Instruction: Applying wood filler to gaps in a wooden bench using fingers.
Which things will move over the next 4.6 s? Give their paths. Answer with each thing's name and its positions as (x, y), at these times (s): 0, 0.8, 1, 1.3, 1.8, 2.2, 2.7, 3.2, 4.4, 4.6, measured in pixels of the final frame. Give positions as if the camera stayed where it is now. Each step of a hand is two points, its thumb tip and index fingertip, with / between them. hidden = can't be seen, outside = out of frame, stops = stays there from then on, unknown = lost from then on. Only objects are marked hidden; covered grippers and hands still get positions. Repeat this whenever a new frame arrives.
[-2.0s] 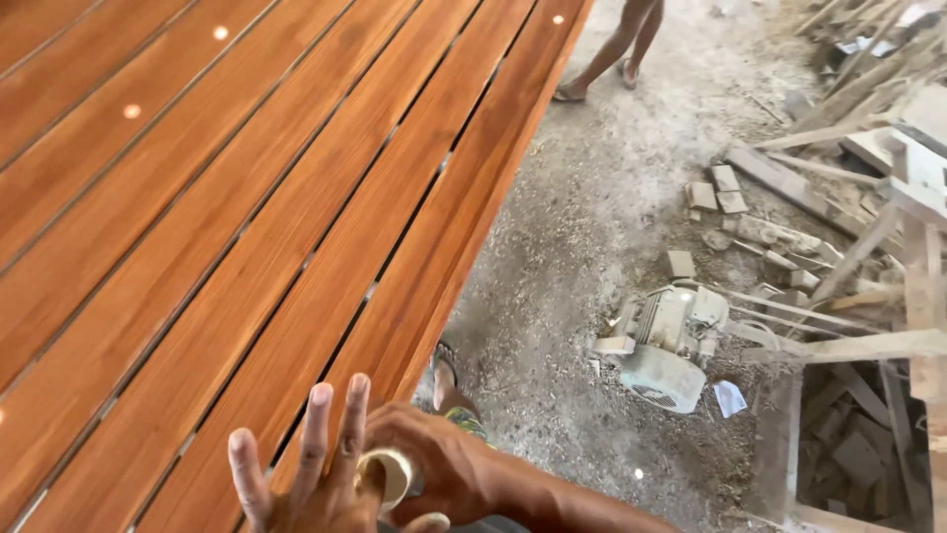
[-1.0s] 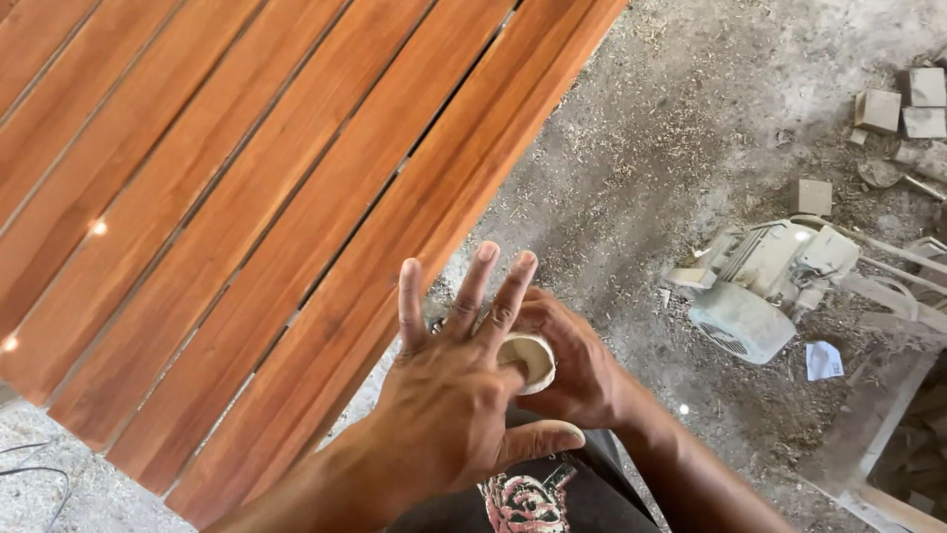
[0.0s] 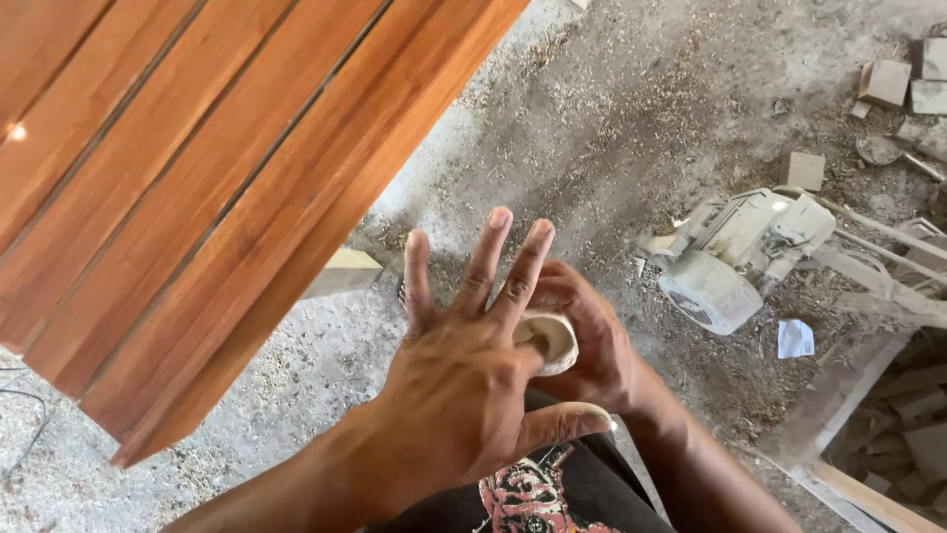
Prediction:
left hand: (593, 424)/(516, 378) (596, 445)/(537, 349) (586, 464)/(546, 360) (588, 472)/(546, 359) (561, 467)/(534, 368) (550, 432)/(536, 337) (566, 467)/(539, 345) (558, 463)/(530, 348) (454, 335)/(485, 323) (439, 343)/(510, 355)
right hand: (509, 379)/(518, 290) (525, 380)/(528, 302) (525, 385)/(519, 297) (536, 382)/(527, 291) (535, 382)/(528, 315) (529, 378)/(529, 308) (524, 369)/(541, 301) (538, 368)/(540, 304) (520, 338)/(567, 286) (523, 339)/(567, 284)

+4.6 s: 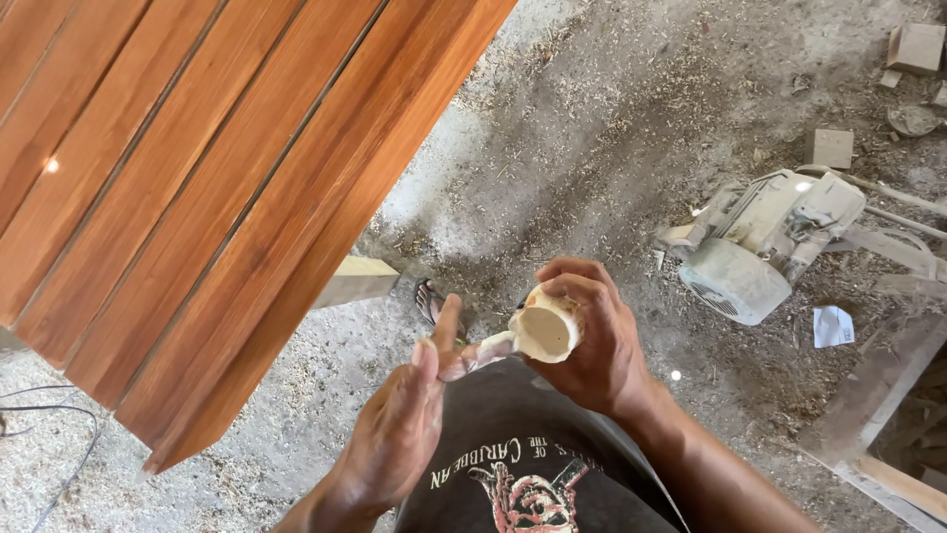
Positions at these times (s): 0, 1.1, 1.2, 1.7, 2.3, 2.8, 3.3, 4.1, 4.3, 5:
small cup of wood filler: (546, 327) (540, 347) (542, 347) (542, 338) (539, 342) (536, 342) (540, 344) (536, 341) (542, 336) (533, 349)
left hand: (422, 344)/(501, 355) (435, 344)/(497, 341) (446, 355)/(492, 340) (518, 461)/(539, 354) (438, 335)/(512, 325) (444, 353)/(454, 289) (510, 446)/(511, 350) (520, 464)/(528, 347) (463, 425)/(508, 348) (464, 425)/(501, 333)
right hand: (512, 339)/(551, 282) (519, 379)/(524, 316) (519, 377)/(526, 316) (516, 378)/(524, 307) (507, 360)/(526, 301) (510, 364)/(524, 301) (508, 364)/(525, 307) (502, 348)/(534, 308) (509, 342)/(539, 302) (520, 391)/(501, 322)

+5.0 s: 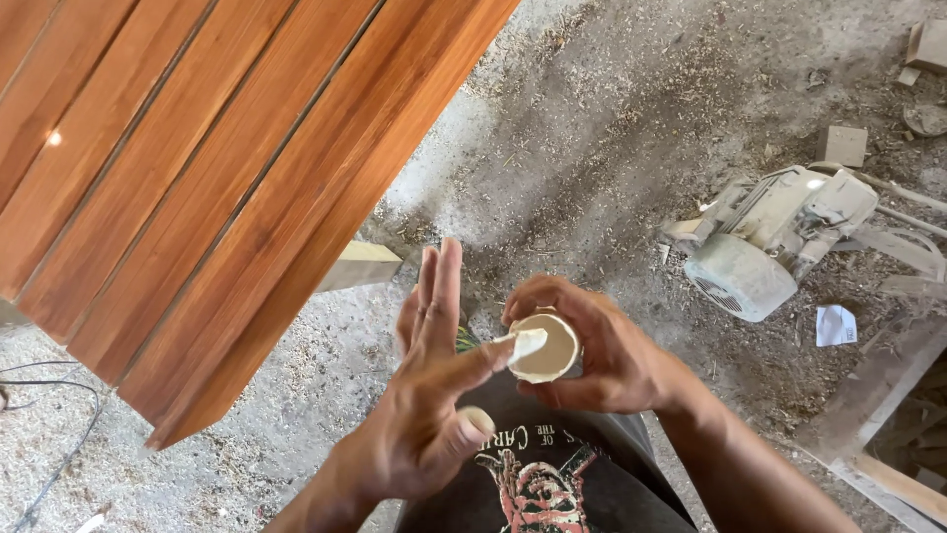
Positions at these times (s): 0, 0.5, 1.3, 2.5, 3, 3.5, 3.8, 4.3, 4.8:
small cup of wood filler: (545, 346) (542, 331) (563, 300) (550, 366) (552, 372) (547, 377) (546, 380) (541, 382) (540, 386)
left hand: (473, 425)/(513, 332) (413, 327)/(503, 288) (200, 317)/(313, 292) (401, 224)/(424, 210) (402, 260)/(411, 233) (398, 256)/(422, 228) (385, 265)/(407, 258) (401, 254)/(423, 238) (386, 273)/(407, 258)
right hand: (530, 389)/(513, 318) (525, 382)/(513, 311) (542, 340)/(537, 280) (524, 379)/(553, 332) (523, 384)/(553, 339) (520, 389)/(548, 345) (518, 391)/(546, 349) (513, 393)/(542, 350) (511, 397)/(541, 355)

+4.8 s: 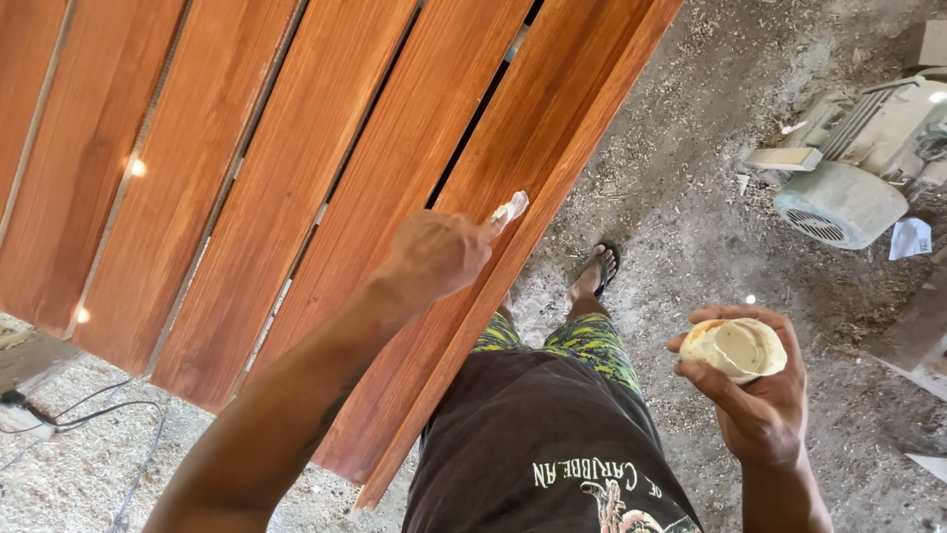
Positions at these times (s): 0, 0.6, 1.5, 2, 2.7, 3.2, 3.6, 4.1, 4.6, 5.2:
small cup of wood filler: (734, 349) (709, 342) (744, 301) (728, 381) outside outside (549, 531) (535, 508) (499, 523) outside
left hand: (485, 244)/(497, 222) (465, 270)/(480, 242) (730, 385)/(732, 329) (729, 455)/(742, 419) outside outside outside outside outside outside
right hand: (695, 365)/(724, 314) (669, 362)/(691, 312) (711, 348)/(707, 264) (703, 397)/(680, 354) outside outside outside/(518, 523) (540, 531)/(501, 491) outside/(471, 497) outside/(479, 508)

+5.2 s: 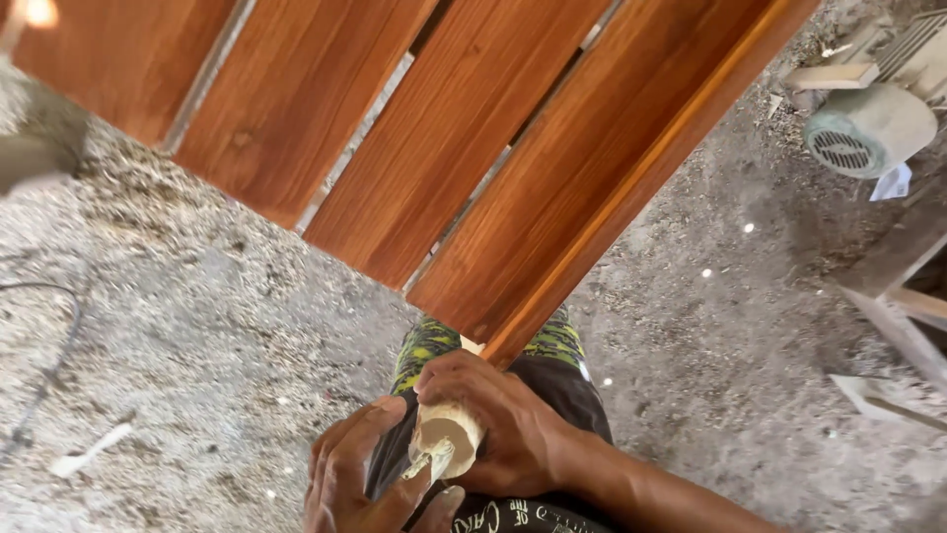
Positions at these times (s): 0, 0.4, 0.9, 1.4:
small cup of wood filler: (447, 435) (443, 435) (439, 441) (420, 446)
left hand: (456, 481)/(433, 451) (454, 474)/(427, 459) (449, 474)/(420, 456) (419, 480)/(401, 458)
right hand: (433, 470)/(425, 395) (431, 473)/(426, 385) (441, 487)/(423, 389) (498, 447)/(484, 362)

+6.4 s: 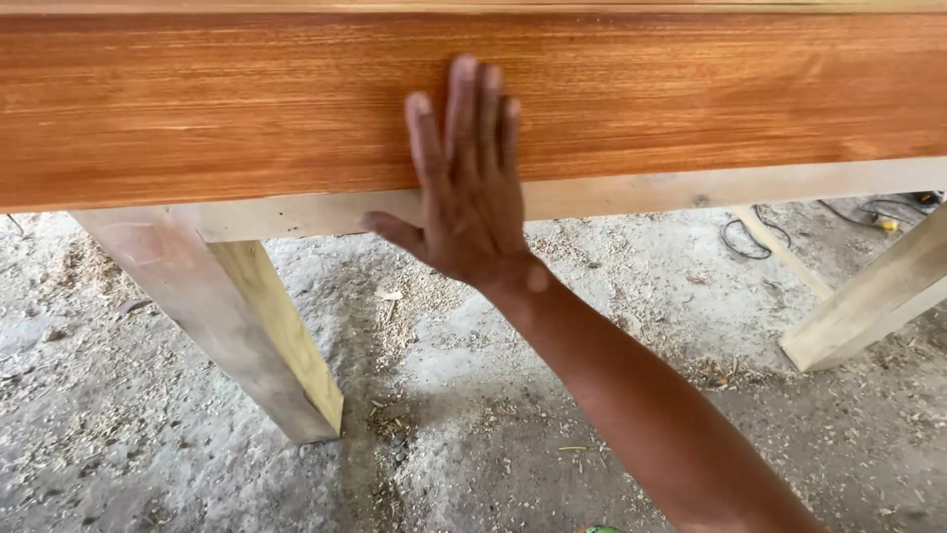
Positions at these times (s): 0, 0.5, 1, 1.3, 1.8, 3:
small cup of wood filler: hidden hidden outside outside outside (483, 491)
right hand: (376, 210)/(438, 94) (498, 155)/(604, 67) outside/(408, 506) outside/(439, 514) outside/(470, 506) outside/(472, 446)

